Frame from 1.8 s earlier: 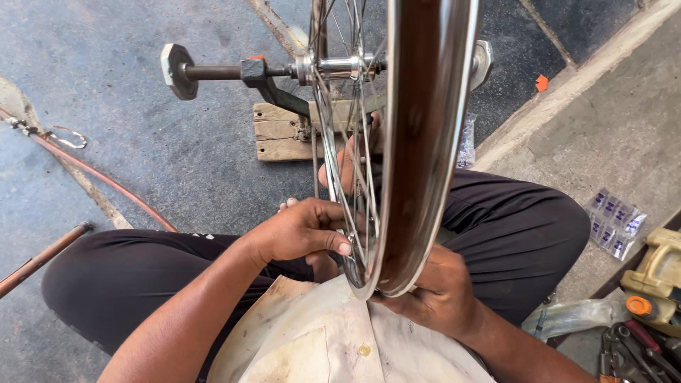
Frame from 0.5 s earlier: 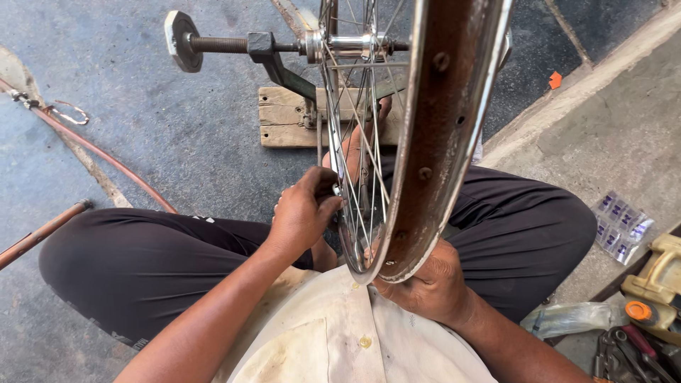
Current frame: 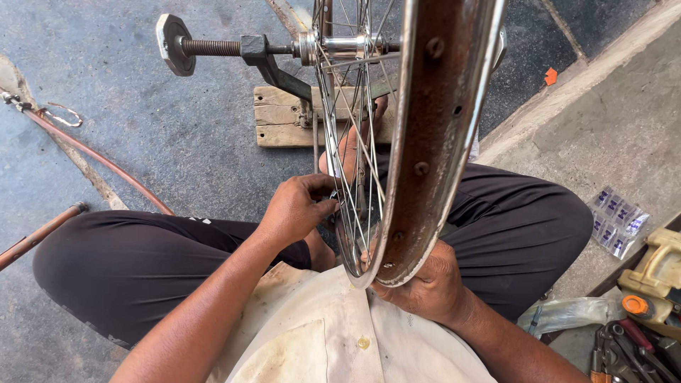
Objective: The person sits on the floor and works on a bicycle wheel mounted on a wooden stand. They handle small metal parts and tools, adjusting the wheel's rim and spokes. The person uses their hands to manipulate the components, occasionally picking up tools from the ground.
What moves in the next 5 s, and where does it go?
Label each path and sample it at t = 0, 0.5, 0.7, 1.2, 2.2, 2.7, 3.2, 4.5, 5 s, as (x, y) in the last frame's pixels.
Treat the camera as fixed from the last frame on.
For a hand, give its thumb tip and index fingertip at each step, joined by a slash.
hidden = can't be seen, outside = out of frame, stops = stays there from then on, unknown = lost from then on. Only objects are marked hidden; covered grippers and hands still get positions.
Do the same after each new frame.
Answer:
spoked bicycle wheel with rusty rim: (410, 128) (407, 126) (387, 126) (407, 125) (403, 124) (405, 125) (401, 125) (407, 126) (388, 124)
small metal spoke wrench: (334, 196) (341, 202) (319, 171) (340, 185) (331, 182) (336, 189) (337, 189) (333, 183) (330, 177)
left hand: (335, 206)/(337, 185) (339, 206)/(350, 199) (324, 182)/(328, 168) (337, 192)/(343, 181) (330, 189)/(333, 178) (337, 195)/(327, 184) (343, 198)/(332, 186) (338, 194)/(331, 176) (332, 194)/(332, 168)
right hand: (366, 285)/(367, 267) (360, 281)/(363, 250) (361, 276)/(361, 254) (363, 281)/(364, 251) (364, 279)/(366, 252) (363, 280)/(365, 260) (362, 276)/(366, 251) (359, 277)/(365, 247) (354, 196)/(349, 175)

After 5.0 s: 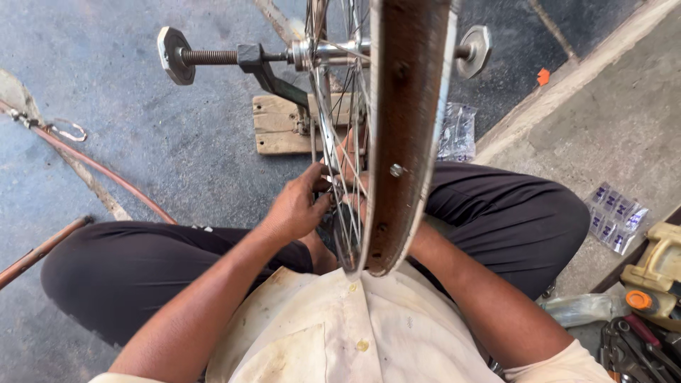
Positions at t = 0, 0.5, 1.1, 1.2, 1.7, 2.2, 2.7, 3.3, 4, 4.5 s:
spoked bicycle wheel with rusty rim: (383, 128) (383, 126) (368, 129) (370, 129) (394, 127) (390, 129) (392, 131) (390, 131) (387, 132) (381, 130)
small metal spoke wrench: (329, 181) (331, 196) (335, 197) (336, 198) (341, 208) (338, 190) (342, 196) (338, 208) (336, 210) (341, 226)
left hand: (331, 197)/(331, 172) (319, 208)/(321, 188) (340, 268)/(337, 248) (340, 270)/(337, 250) (351, 277)/(343, 257) (341, 262)/(338, 242) (335, 251)/(334, 225) (336, 252)/(335, 229) (336, 257)/(335, 233) (343, 270)/(339, 247)
right hand: (353, 198)/(347, 178) (327, 206)/(332, 179) (347, 200)/(340, 181) (356, 197)/(349, 187) (345, 213)/(321, 194) (337, 197)/(330, 171) (349, 206)/(340, 192) (344, 209)/(329, 195) (327, 220)/(335, 197) (352, 225)/(326, 218)

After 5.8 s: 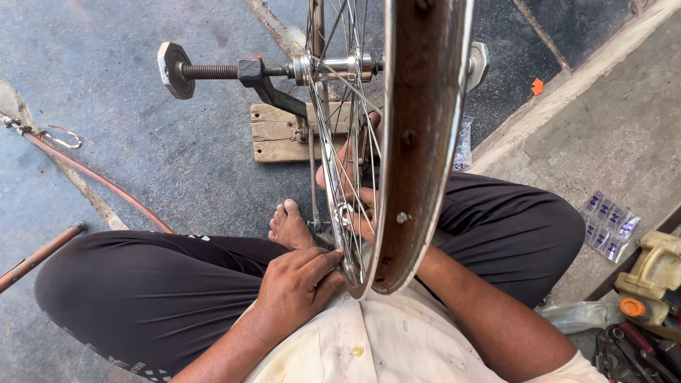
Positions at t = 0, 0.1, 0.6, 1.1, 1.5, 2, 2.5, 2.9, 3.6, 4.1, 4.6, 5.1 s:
left hand: (343, 278)/(339, 253) (343, 277)/(338, 253) (344, 279)/(338, 254) (347, 281)/(340, 258) (347, 285)/(340, 258) (342, 273)/(339, 252) (347, 283)/(340, 259) (345, 284)/(338, 258) (344, 232)/(348, 221) (355, 225)/(343, 191) (345, 240)/(349, 224) (352, 225)/(337, 211)
right hand: (344, 216)/(339, 203) (343, 218)/(342, 206) (344, 223)/(342, 214) (341, 224)/(334, 210) (349, 209)/(345, 200) (345, 214)/(339, 199) (346, 229)/(332, 218) (346, 225)/(334, 218) (363, 280)/(367, 266) (366, 273)/(366, 258) (364, 281)/(365, 264) (368, 271)/(371, 252)

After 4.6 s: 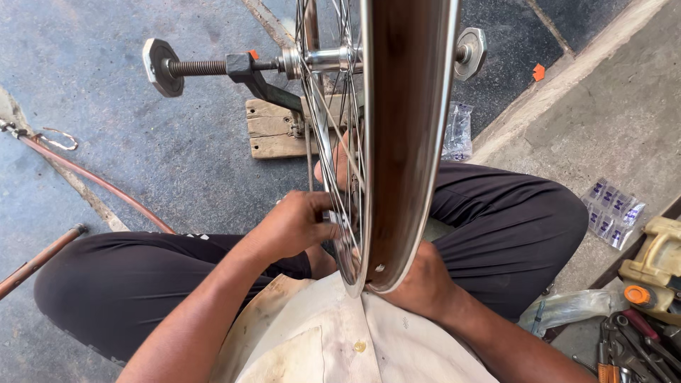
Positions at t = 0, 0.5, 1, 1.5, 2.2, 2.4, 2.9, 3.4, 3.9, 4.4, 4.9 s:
spoked bicycle wheel with rusty rim: (379, 138) (380, 140) (381, 139) (393, 141) (397, 140) (392, 140) (388, 140) (387, 140) (379, 139) (380, 142) (345, 69)
small metal spoke wrench: (332, 217) (338, 218) (344, 218) (342, 206) (336, 211) (336, 213) (340, 217) (337, 203) (335, 229) (336, 209) hidden
left hand: (341, 237)/(345, 220) (348, 221)/(333, 208) (329, 236)/(321, 220) (339, 280)/(337, 256) (344, 282)/(338, 261) (344, 283)/(338, 262) (344, 284)/(337, 261) (343, 283)/(338, 261) (341, 286)/(335, 264) (342, 286)/(336, 263) (337, 273)/(324, 256)
right hand: (360, 278)/(360, 260) (365, 268)/(367, 248) (346, 215)/(343, 205) (341, 215)/(339, 203) (337, 219)/(330, 211) (335, 221)/(329, 216) (353, 206)/(334, 192) (331, 221)/(337, 204) (331, 221)/(319, 202) (324, 218)/(329, 198) (359, 244)/(337, 228)

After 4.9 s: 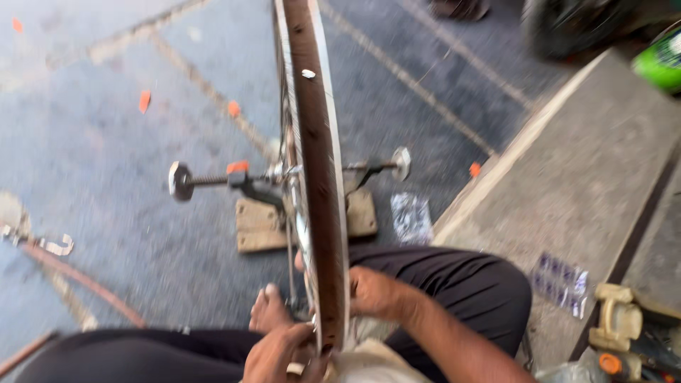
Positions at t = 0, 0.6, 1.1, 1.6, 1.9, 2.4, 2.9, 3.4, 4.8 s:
spoked bicycle wheel with rusty rim: (312, 176) (333, 165) (360, 159) (357, 158) (358, 158) (355, 153) (353, 158) (344, 161) (336, 150)
small metal spoke wrench: hidden hidden hidden hidden hidden hidden hidden (354, 146) (344, 167)
left hand: (320, 344)/(307, 328) (348, 210)/(337, 201) (362, 133)/(336, 102) (368, 134)/(342, 119) (363, 140)/(325, 96) (363, 168)/(332, 93) (358, 164)/(325, 109) (344, 171)/(310, 125) (329, 180)/(288, 144)
right hand: (336, 312)/(317, 301) (360, 197)/(355, 180) (374, 162)/(349, 137) (375, 126)/(337, 129) (357, 162)/(353, 136) (377, 124)/(348, 108) (379, 145)/(353, 128) (361, 155)/(325, 135) (358, 162)/(337, 163)

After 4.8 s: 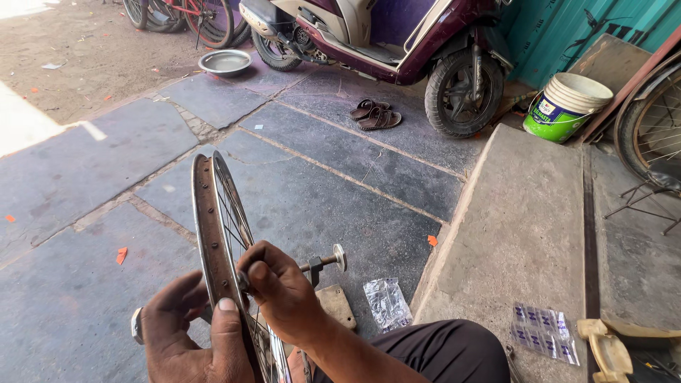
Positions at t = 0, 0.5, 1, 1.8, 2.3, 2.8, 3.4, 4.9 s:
spoked bicycle wheel with rusty rim: (232, 271) (231, 276) (228, 273) (226, 273) (225, 276) (225, 276) (226, 269) (229, 255)
left hand: (226, 297)/(192, 278) (225, 297)/(198, 273) (226, 291)/(195, 266) (227, 296)/(198, 273) (227, 292)/(199, 268) (224, 298)/(225, 278) (224, 305)/(224, 288) (245, 308)/(225, 274)
right hand: (250, 276)/(241, 278) (248, 271)/(240, 271) (249, 264)/(241, 268) (243, 266)/(227, 262) (244, 267)/(230, 261) (250, 269)/(226, 260) (240, 269)/(225, 274) (229, 311)/(232, 279)

